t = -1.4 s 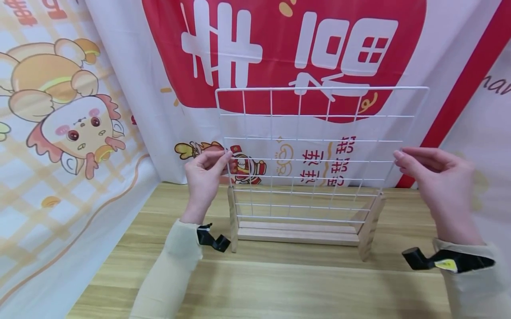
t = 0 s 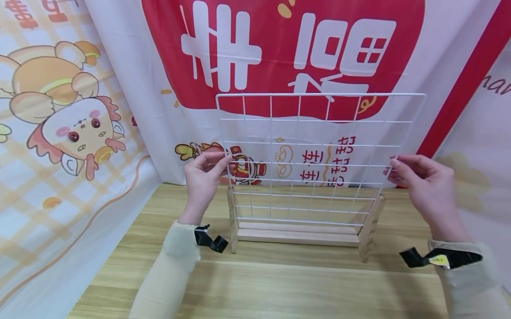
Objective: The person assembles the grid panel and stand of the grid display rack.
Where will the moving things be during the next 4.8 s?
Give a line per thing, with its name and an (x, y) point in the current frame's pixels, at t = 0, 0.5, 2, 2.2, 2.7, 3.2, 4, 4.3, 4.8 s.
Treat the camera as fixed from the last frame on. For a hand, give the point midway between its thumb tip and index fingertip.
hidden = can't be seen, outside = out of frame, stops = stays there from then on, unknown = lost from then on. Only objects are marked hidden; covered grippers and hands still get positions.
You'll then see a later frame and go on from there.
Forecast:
white wire grid panel: (309, 164) (308, 166) (308, 175) stops
left hand: (224, 155) (224, 158) (225, 161) (225, 162) (225, 163) stops
right hand: (389, 160) (387, 161) (387, 164) (386, 165) (385, 167) (384, 169) stops

